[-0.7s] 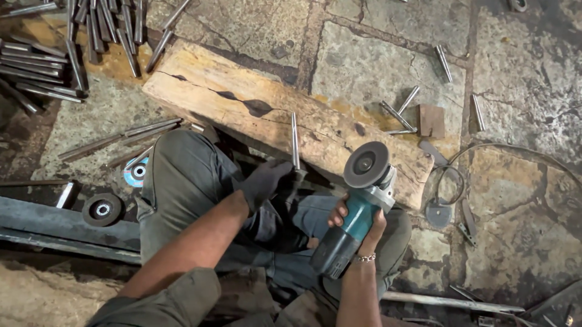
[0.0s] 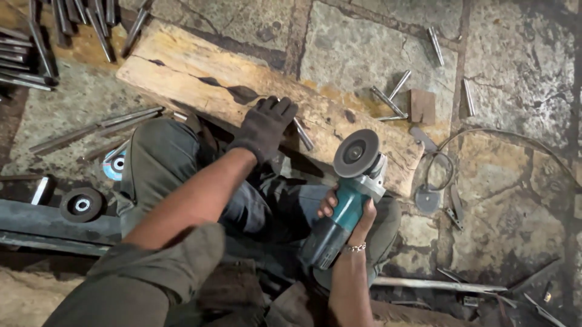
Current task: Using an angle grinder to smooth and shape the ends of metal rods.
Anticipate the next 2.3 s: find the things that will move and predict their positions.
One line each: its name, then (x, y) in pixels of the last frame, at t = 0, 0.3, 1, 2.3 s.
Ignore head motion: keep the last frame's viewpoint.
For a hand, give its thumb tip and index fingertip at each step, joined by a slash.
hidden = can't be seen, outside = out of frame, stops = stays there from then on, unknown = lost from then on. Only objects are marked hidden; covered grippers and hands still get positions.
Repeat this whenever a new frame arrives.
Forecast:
left hand: (280, 127)/(296, 100) (270, 132)/(272, 131) (260, 128)/(265, 123) (267, 133)/(272, 126)

